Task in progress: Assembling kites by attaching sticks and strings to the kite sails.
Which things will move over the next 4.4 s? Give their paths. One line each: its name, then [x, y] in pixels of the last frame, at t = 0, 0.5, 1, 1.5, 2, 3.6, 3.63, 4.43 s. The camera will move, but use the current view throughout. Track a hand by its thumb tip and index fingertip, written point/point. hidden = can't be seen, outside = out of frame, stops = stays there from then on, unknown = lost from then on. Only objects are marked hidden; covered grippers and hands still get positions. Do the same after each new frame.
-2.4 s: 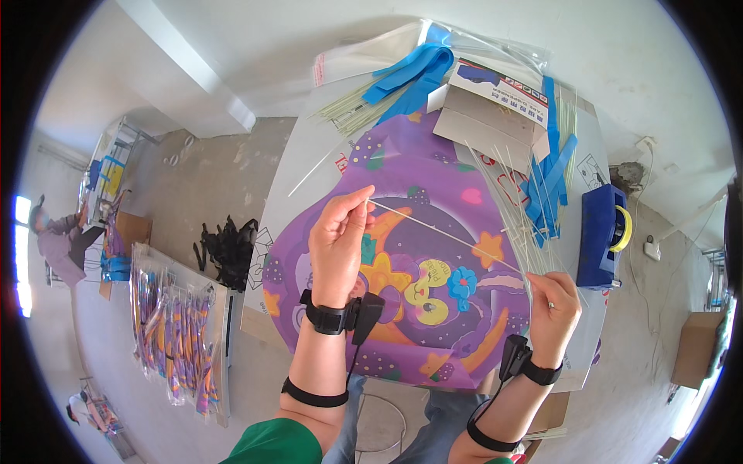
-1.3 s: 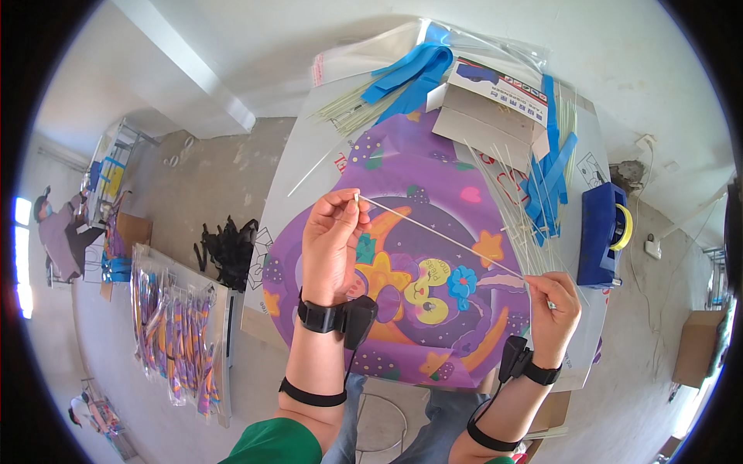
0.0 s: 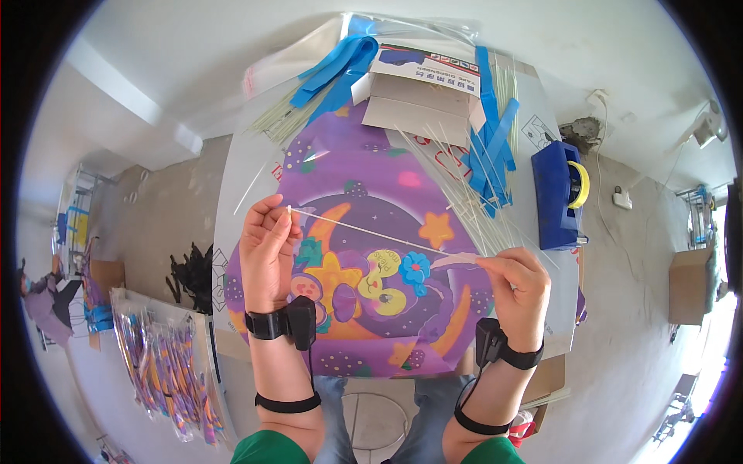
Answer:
thin white kite stick: [383, 235] [381, 244] [386, 239] [351, 232] [460, 205] hidden hidden hidden
left hand: [283, 216]/[276, 197] [284, 222]/[286, 208] [290, 222]/[295, 212] [386, 249]/[389, 243] [399, 250]/[399, 244] [411, 211]/[430, 188] [407, 213]/[429, 188] [455, 209]/[470, 198]
right hand: [490, 269]/[485, 262] [487, 279]/[479, 271] [487, 271]/[484, 264] [459, 273]/[450, 265] [494, 259]/[489, 249] [493, 263]/[494, 259] [494, 263]/[494, 259] [485, 265]/[485, 261]

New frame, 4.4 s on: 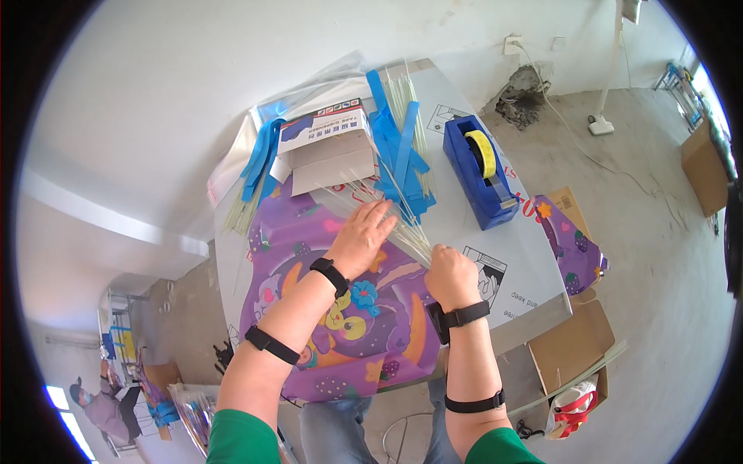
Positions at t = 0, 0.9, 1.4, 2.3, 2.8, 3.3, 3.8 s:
bundle of pale kite sticks: [389, 223] [387, 217] [390, 213] [393, 216] [407, 221] [404, 206] [378, 108]
left hand: [384, 231]/[392, 216] [407, 238]/[431, 220] [411, 235]/[438, 216] [411, 231]/[434, 214] [427, 237]/[434, 230] [393, 209]/[402, 199] [390, 135]/[385, 130]
right hand: [439, 266]/[439, 263] [442, 267]/[443, 254] [441, 262]/[439, 245] [442, 264]/[431, 240] [467, 267]/[463, 252] [521, 242]/[529, 219] [500, 234]/[508, 213]

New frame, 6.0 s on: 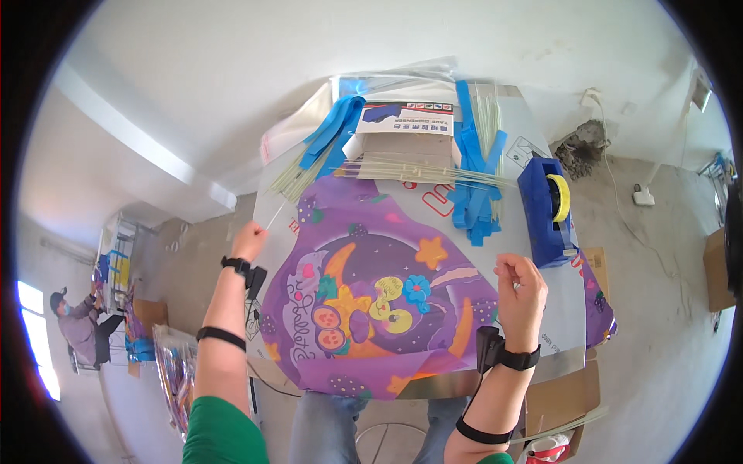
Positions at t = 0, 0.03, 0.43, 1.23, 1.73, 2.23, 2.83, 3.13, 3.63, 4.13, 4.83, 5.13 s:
thin white kite stick: [282, 204] [281, 207] [323, 218] [527, 277] [523, 260] [557, 274] [491, 277] [455, 278] [465, 273] [378, 286] [368, 275] [380, 286]
left hand: [265, 233]/[258, 234] [259, 236]/[253, 238] [260, 310]/[260, 310] [403, 148]/[406, 146] [405, 152]/[408, 148] [374, 218]/[373, 214] [337, 289]/[342, 286] [324, 279]/[330, 267] [318, 273]/[326, 260] [359, 285]/[359, 274] [346, 280]/[343, 274] [393, 305]/[395, 294]
right hand: [506, 266]/[505, 260] [506, 266]/[505, 260] [473, 274]/[473, 260] [537, 265]/[528, 255] [524, 261]/[514, 257] [560, 268]/[549, 263] [531, 273]/[519, 273] [515, 273]/[504, 272] [492, 274]/[483, 270] [400, 284]/[396, 281] [512, 266]/[508, 264] [503, 270]/[501, 268]

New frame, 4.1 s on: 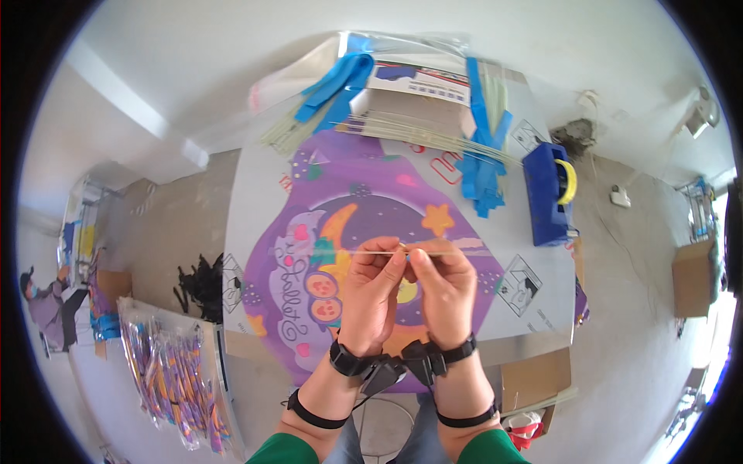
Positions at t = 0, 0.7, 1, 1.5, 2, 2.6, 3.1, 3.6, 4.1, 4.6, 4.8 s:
thin white kite stick: [389, 252] [383, 239] [392, 252] [387, 280] [387, 287] [393, 283] stops
left hand: [378, 249]/[377, 236] [362, 242]/[357, 236] [412, 273]/[410, 261] [395, 282]/[395, 276] [397, 289]/[395, 283] [392, 288]/[389, 281] stops
right hand: [427, 249]/[420, 246] [533, 240]/[530, 237] [521, 243]/[519, 241] [489, 265]/[489, 264] [487, 277]/[488, 273] [496, 277]/[497, 272] [493, 278]/[494, 273] [508, 276]/[511, 270] [508, 273]/[510, 270] stops

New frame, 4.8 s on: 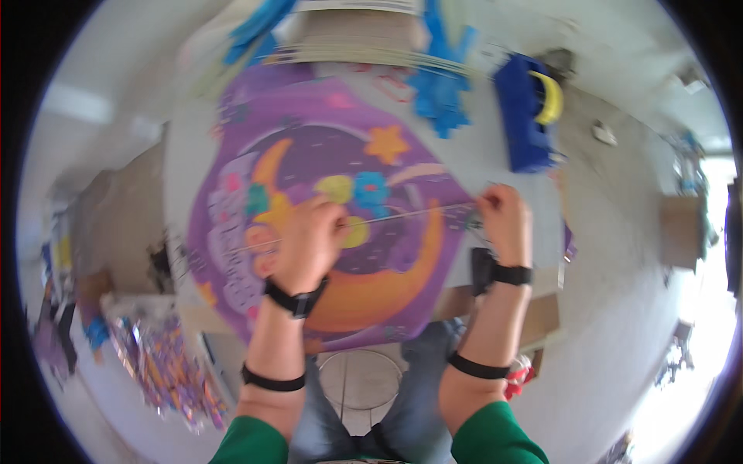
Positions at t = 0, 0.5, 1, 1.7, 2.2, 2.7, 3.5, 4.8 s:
thin white kite stick: [352, 225] [358, 224] [367, 222] [353, 225] [354, 224] [362, 223] [368, 225] [368, 225]
thin white kite stick: hidden hidden hidden hidden hidden hidden [220, 67] [180, 361]
left hand: [343, 229]/[338, 222] [355, 228]/[348, 224] [355, 225]/[349, 222] [350, 229]/[345, 223] [351, 228]/[346, 222] [350, 224]/[346, 222] [196, 109]/[196, 108] [169, 325]/[170, 319]

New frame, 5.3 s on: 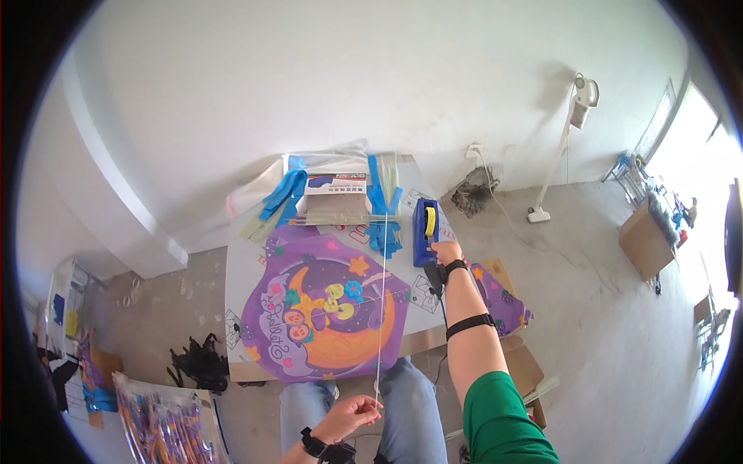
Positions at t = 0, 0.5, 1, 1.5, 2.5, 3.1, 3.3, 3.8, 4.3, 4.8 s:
thin white kite stick: [382, 307] [416, 335] [429, 334] [432, 340] [332, 341] [240, 271] [247, 266] stops
strip of clear tape: [432, 240] [430, 273] [430, 326] [430, 335] [429, 342] [434, 344] [433, 343] [428, 342] stops
left hand: [374, 411]/[377, 408] [407, 409]/[409, 412] [418, 397]/[419, 400] [422, 394]/[423, 397] [337, 398]/[339, 399] [224, 302]/[223, 302] [229, 293]/[228, 292] [381, 294]/[381, 296] [420, 252]/[420, 258] [421, 257]/[420, 259]
right hand: [426, 247]/[431, 251] [434, 286]/[434, 292] [433, 381]/[430, 384] [430, 390]/[425, 395] [435, 405]/[434, 408] [447, 417]/[446, 416] [445, 419]/[443, 418] [442, 416]/[442, 418] [438, 421]/[437, 422] [432, 431]/[431, 430]

